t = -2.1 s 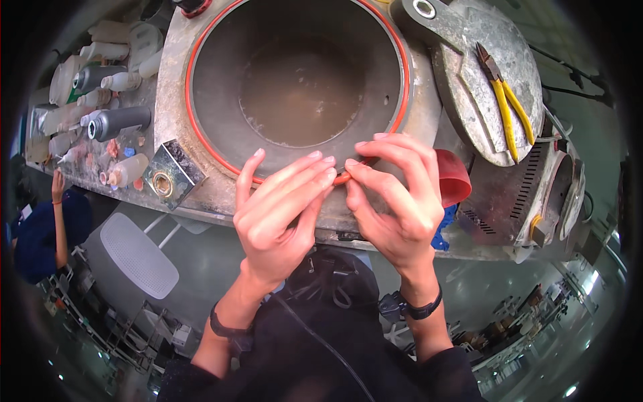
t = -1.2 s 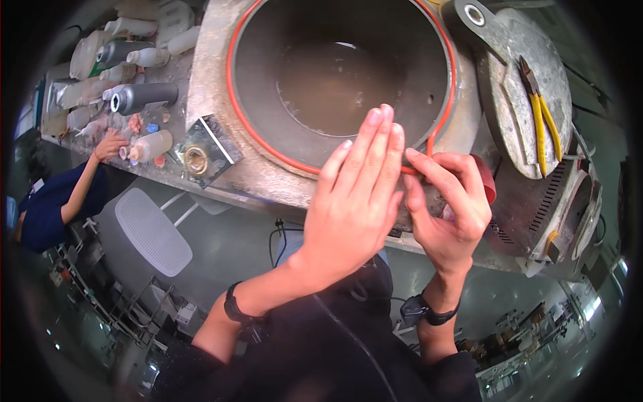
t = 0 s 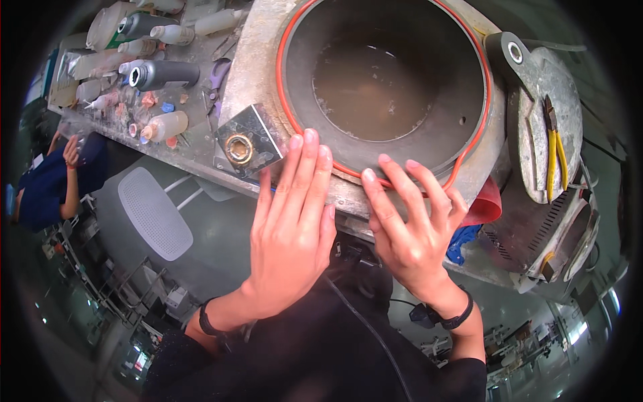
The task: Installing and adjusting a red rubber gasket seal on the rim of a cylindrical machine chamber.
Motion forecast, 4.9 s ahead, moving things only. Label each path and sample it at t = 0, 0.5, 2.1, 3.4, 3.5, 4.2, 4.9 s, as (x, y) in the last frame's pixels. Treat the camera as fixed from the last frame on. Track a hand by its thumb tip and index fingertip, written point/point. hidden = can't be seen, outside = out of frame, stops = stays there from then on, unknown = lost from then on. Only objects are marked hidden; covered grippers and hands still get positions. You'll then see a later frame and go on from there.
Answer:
left hand: (323, 209)/(323, 147) (413, 195)/(429, 175) (438, 173)/(469, 159) (436, 175)/(469, 159) (437, 175)/(471, 158) (472, 133)/(462, 120) (403, 204)/(425, 159)
right hand: (380, 206)/(371, 177) (436, 190)/(466, 165) (461, 178)/(465, 170) (462, 178)/(463, 172) (462, 176)/(464, 171) (453, 166)/(458, 168) (452, 161)/(456, 166)

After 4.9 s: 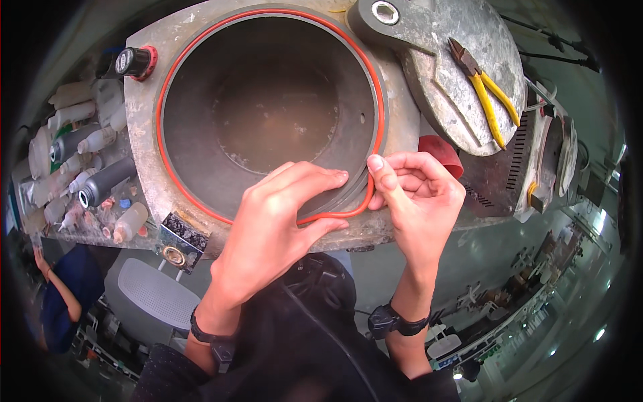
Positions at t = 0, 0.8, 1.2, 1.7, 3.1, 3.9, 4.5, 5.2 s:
left hand: (340, 223)/(341, 175) (346, 215)/(335, 180) (336, 207)/(327, 184) (365, 178)/(353, 157) (376, 148)/(388, 55) (370, 132)/(373, 54) (379, 112)/(374, 54) (377, 106)/(375, 56)
right hand: (368, 164)/(378, 163) (364, 189)/(389, 169) (360, 184)/(389, 162) (372, 149)/(408, 134) (385, 106)/(407, 87) (388, 112)/(415, 90) (390, 90)/(397, 71) (395, 92)/(392, 73)

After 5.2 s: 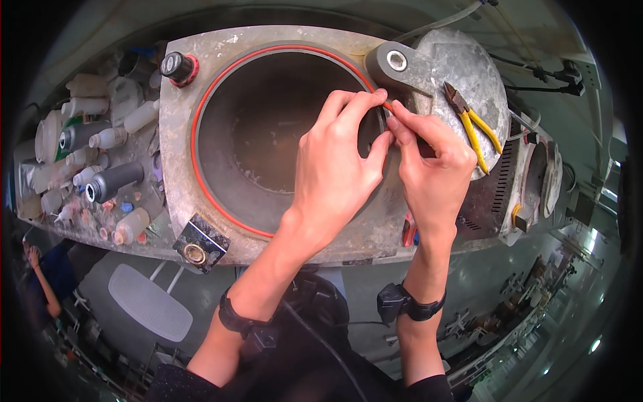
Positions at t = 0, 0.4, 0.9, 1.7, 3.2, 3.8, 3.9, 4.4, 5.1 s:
left hand: (380, 137)/(381, 94) (382, 134)/(384, 94) (381, 134)/(382, 89) (386, 127)/(382, 94) (381, 127)/(368, 78) (379, 125)/(361, 61) (380, 125)/(360, 62) (378, 121)/(366, 66) (371, 96)/(368, 80)
right hand: (395, 125)/(395, 109) (394, 123)/(391, 111) (393, 117)/(394, 112) (393, 109)/(394, 101) (390, 110)/(389, 99) stops

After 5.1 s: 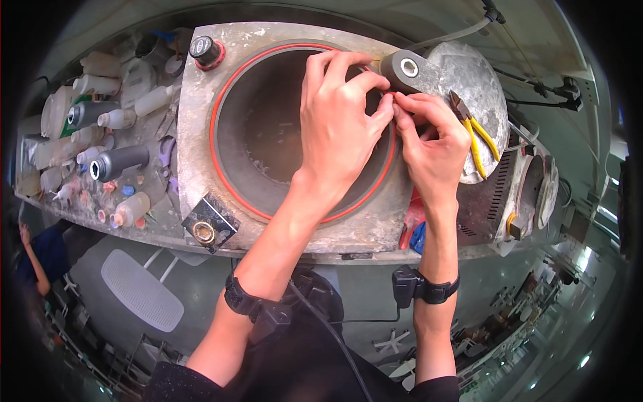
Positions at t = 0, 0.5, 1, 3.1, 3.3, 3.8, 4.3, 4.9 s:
left hand: (383, 98)/(381, 83) (385, 97)/(384, 84) (384, 98)/(381, 85) (367, 93)/(366, 81) (376, 96)/(372, 84) (376, 98)/(374, 87) (374, 92)/(378, 83) (373, 89)/(378, 80)
right hand: (396, 111)/(399, 98) (396, 113)/(398, 96) (395, 112)/(397, 93) (385, 105)/(390, 87) (385, 111)/(390, 95) (386, 110)/(391, 94) (383, 108)/(389, 94) (390, 104)/(388, 95)

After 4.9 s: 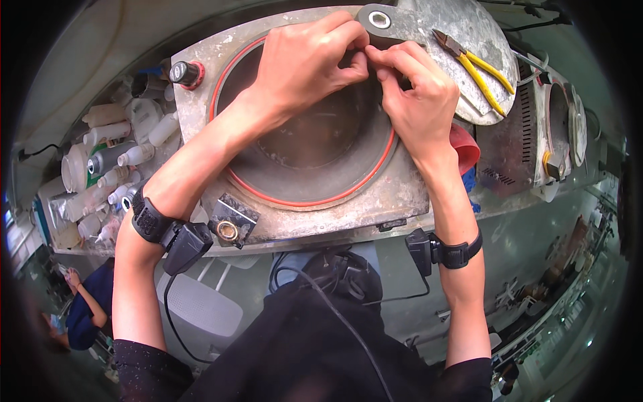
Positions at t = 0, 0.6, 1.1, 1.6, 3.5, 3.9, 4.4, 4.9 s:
left hand: (357, 55)/(357, 44) (361, 54)/(367, 43) (356, 54)/(359, 40) (356, 55)/(358, 41) (340, 41)/(339, 30) (327, 40)/(329, 29) (333, 40)/(341, 32) (327, 39)/(330, 32)

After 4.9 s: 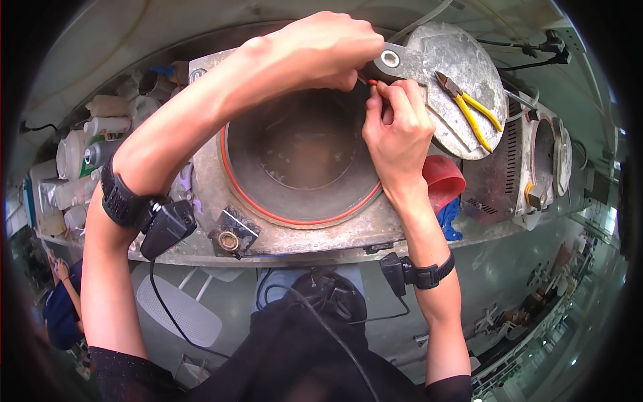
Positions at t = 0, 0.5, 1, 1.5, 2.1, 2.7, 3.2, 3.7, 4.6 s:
left hand: (340, 68)/(342, 62) (341, 56)/(347, 47) (351, 68)/(361, 61) (347, 68)/(358, 59) (348, 68)/(363, 59) (348, 70)/(359, 59) (341, 71)/(350, 64) (342, 78)/(354, 67) (344, 71)/(354, 60)
right hand: (374, 97)/(378, 91) (373, 95)/(376, 92) (376, 90)/(378, 84) (371, 87)/(372, 81) (366, 80)/(366, 73) (362, 79)/(364, 75) (360, 85)/(361, 79) (365, 81)/(363, 75) (360, 87)/(358, 78)

